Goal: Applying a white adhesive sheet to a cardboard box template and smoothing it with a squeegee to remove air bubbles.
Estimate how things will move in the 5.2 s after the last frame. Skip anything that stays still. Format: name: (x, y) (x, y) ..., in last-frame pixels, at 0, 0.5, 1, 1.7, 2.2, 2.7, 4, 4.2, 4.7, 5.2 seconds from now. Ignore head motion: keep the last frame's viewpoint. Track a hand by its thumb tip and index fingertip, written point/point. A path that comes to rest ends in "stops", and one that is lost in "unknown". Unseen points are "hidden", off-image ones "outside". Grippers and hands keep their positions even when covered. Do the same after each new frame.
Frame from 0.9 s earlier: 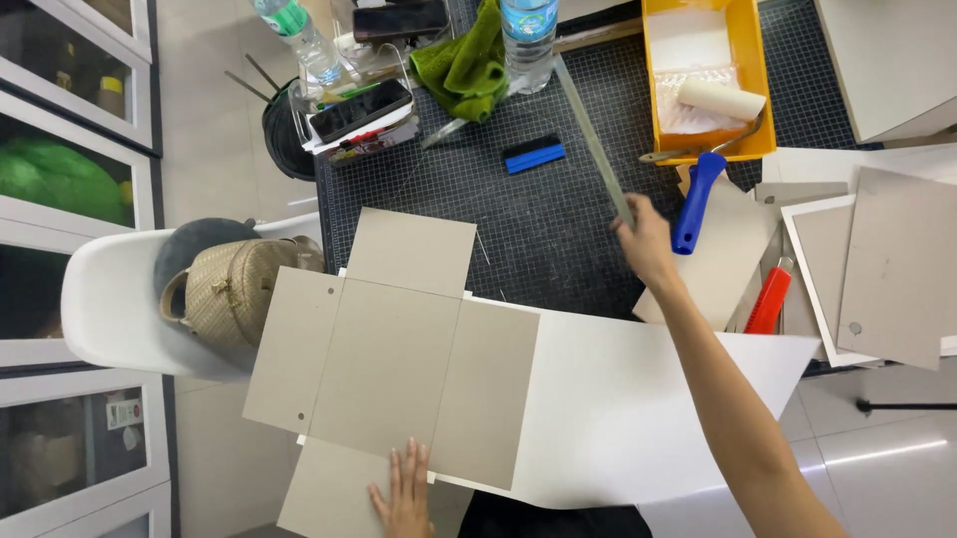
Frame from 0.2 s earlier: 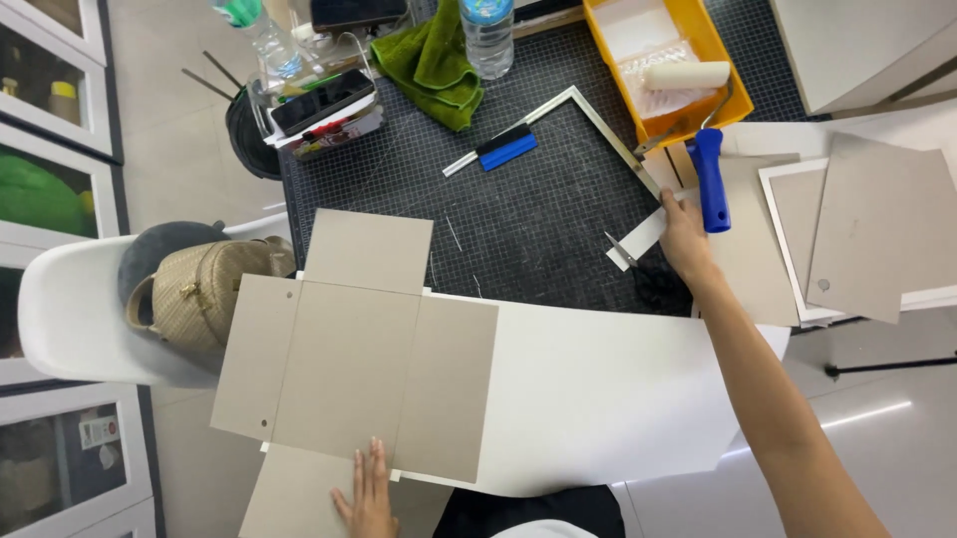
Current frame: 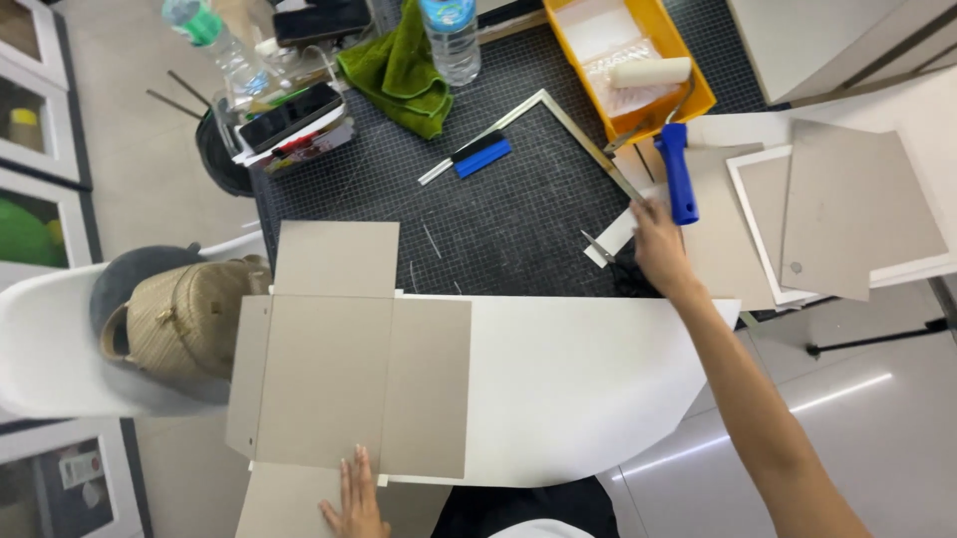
gray cardboard box template: (329, 381) (327, 362) (326, 362) (344, 350) (352, 333) (349, 330) stops
white adhesive sheet: (583, 386) (595, 352) (593, 368) (607, 327) (601, 253) (600, 250) (586, 254) stops
red utility knife: hidden hidden hidden (854, 245) (544, 330) (506, 310) (453, 248) (458, 274) (483, 369) (535, 410)
rectangular gray cardboard piece: (724, 239) (724, 239) (712, 200) (687, 209) stops
left hand: (380, 529)/(362, 451) (385, 507)/(370, 435) (388, 504)/(374, 432) (408, 482)/(395, 413) (466, 417)/(444, 360) (473, 320)/(452, 239) (450, 295)/(452, 238) (450, 290)/(453, 238) (458, 308)/(448, 238) (469, 322)/(447, 246)
right hand: (641, 231)/(627, 207) (767, 322)/(760, 292) (731, 278)/(738, 247) (829, 262)/(837, 250) (551, 313)/(544, 302) (509, 287)/(498, 301) (470, 257)/(461, 238) (482, 289)/(472, 267) (510, 388)/(497, 357) (546, 400)/(549, 380)

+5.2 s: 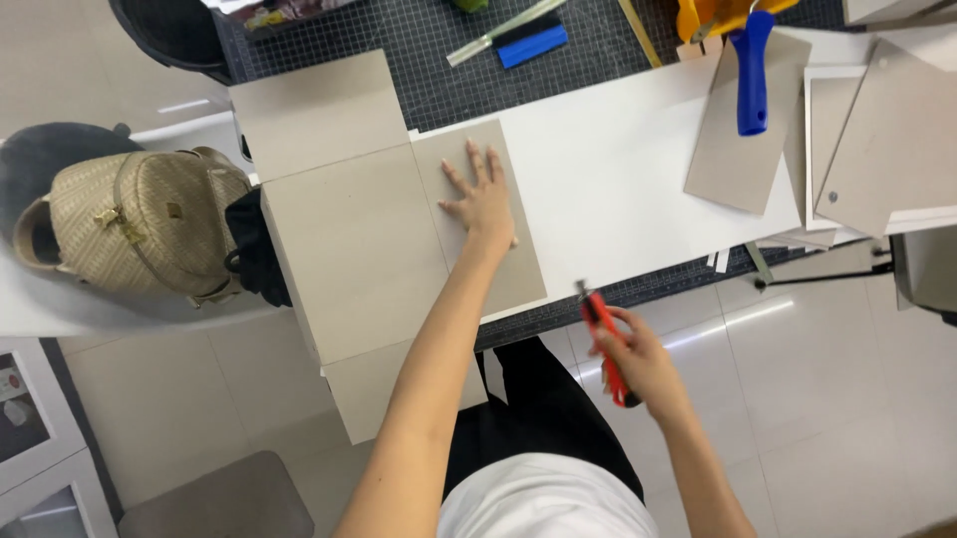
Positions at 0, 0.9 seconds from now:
red utility knife: (609, 345) (515, 99)
left hand: (508, 245)/(489, 155) (545, 193)/(486, 163)
right hand: (603, 333)/(601, 311) (525, 113)/(533, 75)

